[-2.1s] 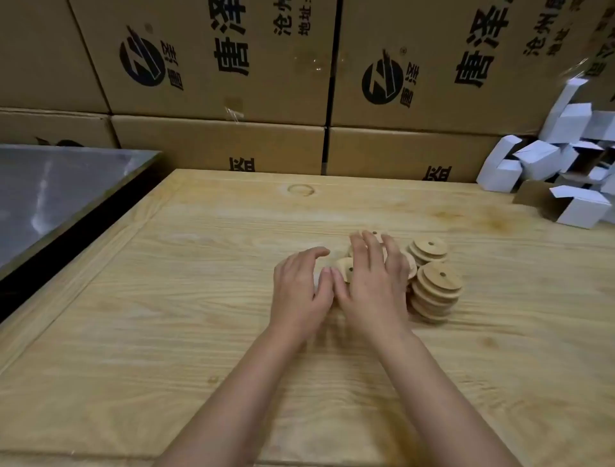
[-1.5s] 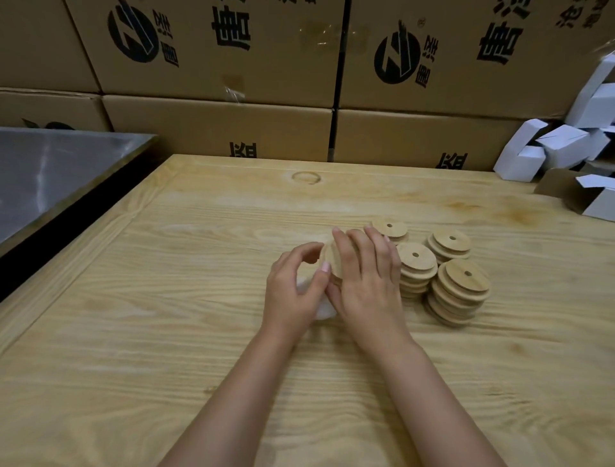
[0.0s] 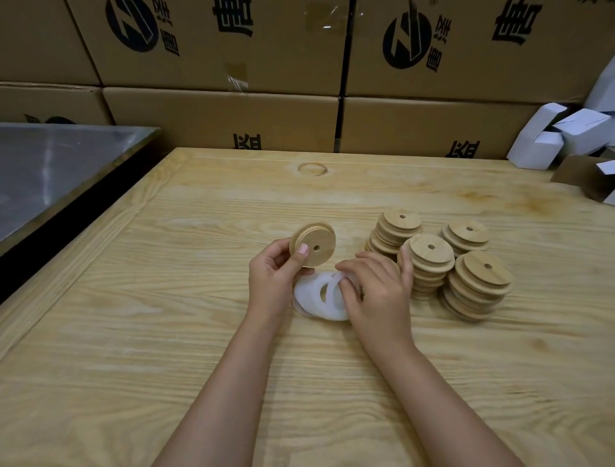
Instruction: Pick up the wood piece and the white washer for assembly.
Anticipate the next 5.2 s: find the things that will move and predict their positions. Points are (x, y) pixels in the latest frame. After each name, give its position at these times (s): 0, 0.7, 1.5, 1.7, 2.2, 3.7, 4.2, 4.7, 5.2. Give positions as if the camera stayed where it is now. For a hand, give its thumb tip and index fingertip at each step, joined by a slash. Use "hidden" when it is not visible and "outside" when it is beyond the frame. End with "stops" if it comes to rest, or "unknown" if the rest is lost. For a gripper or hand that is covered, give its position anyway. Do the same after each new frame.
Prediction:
round wooden lid with hole: (313, 245) (336, 261) (341, 267) (342, 268) (341, 269) (339, 266) (334, 261) stops
white silicone washer ring: (341, 292) (348, 280) (342, 272) (343, 274) (341, 274) (339, 269) (334, 264) stops
left hand: (306, 247)/(309, 243) (328, 263)/(332, 240) (331, 267)/(322, 264) (329, 267)/(323, 265) (326, 264)/(321, 264) (321, 259)/(317, 258) (315, 255)/(311, 254) (312, 254)/(309, 256) (321, 254)/(321, 243)
right hand: (345, 274)/(339, 269) (348, 265)/(348, 262) (355, 260)/(356, 254) stops

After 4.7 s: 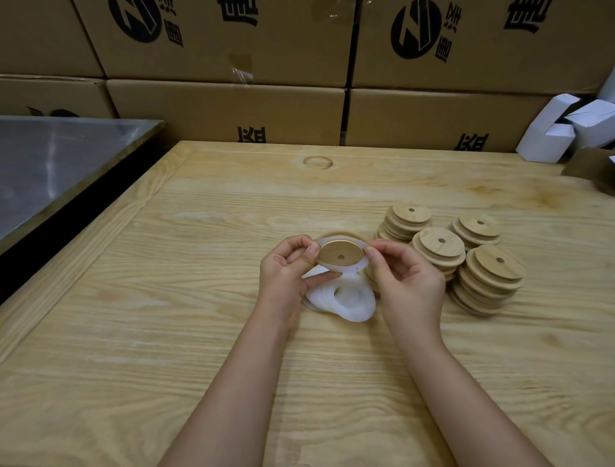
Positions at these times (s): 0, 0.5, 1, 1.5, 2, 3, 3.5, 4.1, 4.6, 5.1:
left hand: (321, 248)/(318, 250) (330, 248)/(330, 236) (320, 243)/(325, 236) (328, 248)/(328, 235) (333, 248)/(330, 228) (342, 254)/(333, 238) (327, 247)/(324, 233) (335, 251)/(333, 243) (327, 248)/(327, 239) (342, 252)/(334, 243)
right hand: (368, 249)/(370, 245) (367, 251)/(369, 246) (367, 248)/(365, 250) (370, 250)/(370, 251) (362, 254)/(365, 256) (373, 252)/(375, 252) (368, 251)/(368, 252) stops

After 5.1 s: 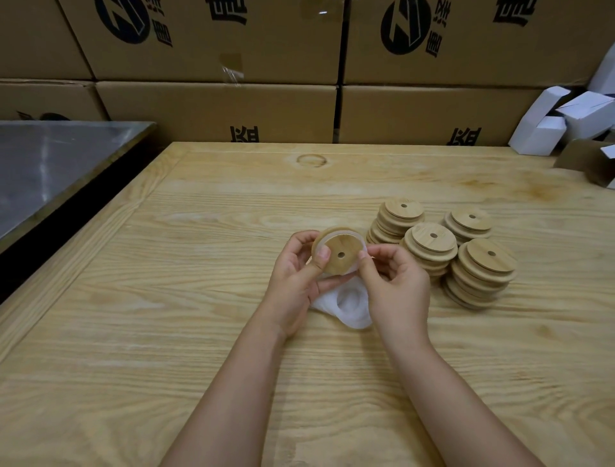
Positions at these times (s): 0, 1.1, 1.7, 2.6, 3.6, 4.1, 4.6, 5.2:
round wooden lid with hole: (340, 251) (330, 249) (329, 249) (330, 263) (317, 266) (316, 272) (313, 266) (321, 248)
white silicone washer ring: (341, 253) (332, 251) (331, 249) (331, 268) (317, 269) (314, 274) (312, 271) (322, 250)
left hand: (334, 250)/(327, 241) (320, 245)/(320, 233) (318, 242)/(323, 232) (316, 248)/(324, 236) (310, 254)/(326, 253) (312, 259)/(330, 263) (306, 249)/(327, 247) (309, 242)/(315, 221)
right hand: (360, 252)/(363, 252) (351, 252)/(354, 253) (355, 252)/(354, 254) (352, 257)/(359, 280) (344, 265)/(337, 261) (338, 267)/(334, 273) (337, 265)/(338, 269) (341, 260)/(341, 264)

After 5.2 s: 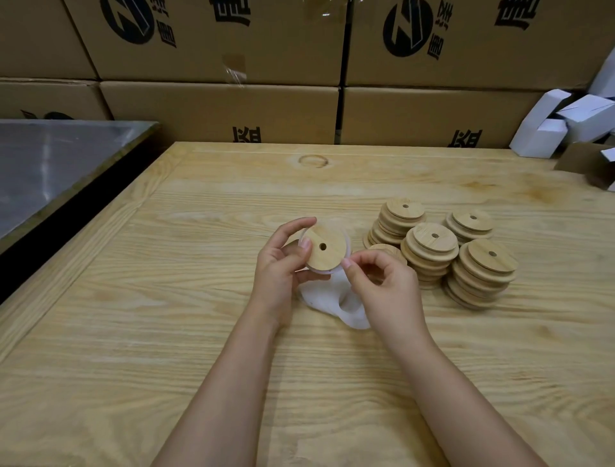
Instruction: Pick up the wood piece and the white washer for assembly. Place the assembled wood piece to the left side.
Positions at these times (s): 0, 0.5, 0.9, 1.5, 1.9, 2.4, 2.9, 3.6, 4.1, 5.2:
round wooden lid with hole: (324, 246) (329, 246) (338, 252) (239, 231) (209, 220) stops
white silicone washer ring: (325, 248) (331, 247) (338, 250) (240, 234) (210, 223) stops
round wooden lid with hole: (385, 254) (385, 254) (385, 254) (385, 254) (385, 254) (381, 259) (357, 257) (325, 249) (330, 254) (343, 268)
white silicone washer ring: hidden hidden hidden hidden hidden hidden hidden hidden (343, 289) (343, 271)
left hand: (312, 241)/(317, 220) (319, 246)/(315, 224) (330, 264)/(316, 242) (225, 227)/(215, 221) (199, 226)/(194, 224) (249, 237)/(239, 213) (308, 243)/(309, 225) (311, 252)/(302, 225) (315, 257)/(317, 241) (327, 255)/(325, 258)
right hand: (343, 259)/(343, 263) (350, 255)/(352, 259) (357, 252)/(360, 246) (322, 282)/(317, 284) (353, 266)/(346, 265) (371, 280)/(378, 251) (363, 254)/(365, 244) (361, 282)/(355, 276) (350, 284)/(350, 283) (360, 253)/(361, 252)

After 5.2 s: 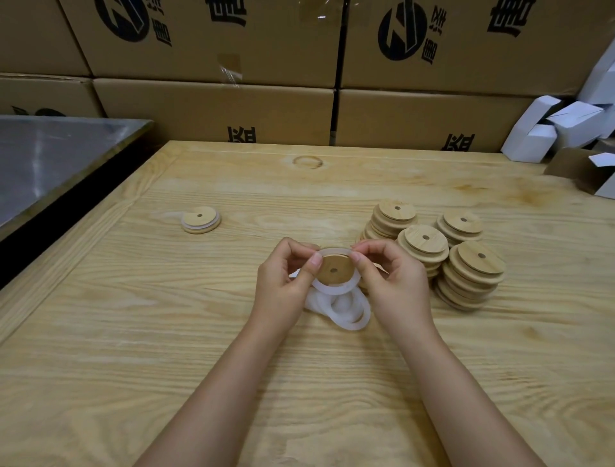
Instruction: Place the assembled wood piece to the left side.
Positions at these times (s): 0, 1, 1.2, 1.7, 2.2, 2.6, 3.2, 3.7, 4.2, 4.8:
round wooden lid with hole: (333, 268) (335, 264) (336, 264) (329, 256) (329, 253) (324, 249) (325, 244) (325, 242) (324, 239) (331, 246)
white silicone washer ring: (334, 272) (335, 266) (336, 266) (329, 260) (330, 255) (325, 251) (325, 247) (325, 245) (324, 242) (331, 249)
left hand: (319, 255)/(317, 258) (317, 253)/(314, 245) (319, 259)/(323, 238) (308, 255)/(309, 236) (309, 255)/(307, 252) (306, 254)/(302, 252) (304, 250)/(302, 245) (303, 250)/(301, 246) (303, 247)/(306, 233) (317, 261)/(319, 245)

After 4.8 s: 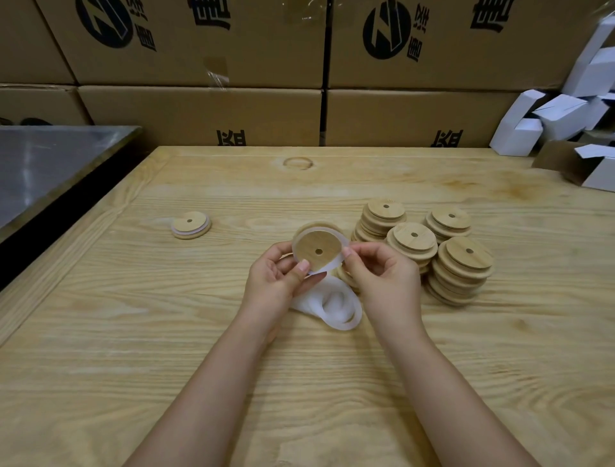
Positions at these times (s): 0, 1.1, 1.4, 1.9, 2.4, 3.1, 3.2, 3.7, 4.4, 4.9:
round wooden lid with hole: (319, 247) (316, 256) (309, 252) (311, 258) (305, 253) (302, 266) (301, 271) (300, 268) (236, 228) (179, 218)
white silicone washer ring: (320, 250) (318, 259) (312, 256) (313, 261) (307, 255) (302, 268) (301, 274) (300, 271) (237, 229) (179, 221)
left hand: (307, 262)/(308, 246) (316, 267)/(300, 254) (308, 263)/(300, 251) (319, 274)/(297, 263) (303, 259)/(296, 252) (293, 256)/(308, 252) (293, 259)/(310, 257) (296, 256)/(310, 247) (236, 240)/(219, 203) (183, 223)/(171, 223)
right hand: (344, 249)/(344, 250) (341, 251)/(340, 250) (338, 251)/(337, 249) (330, 257)/(332, 254) (331, 255)/(330, 255) (332, 263)/(326, 260) (331, 266)/(326, 265) (327, 261)/(325, 264) (338, 259)/(328, 259) (336, 268)/(326, 266)

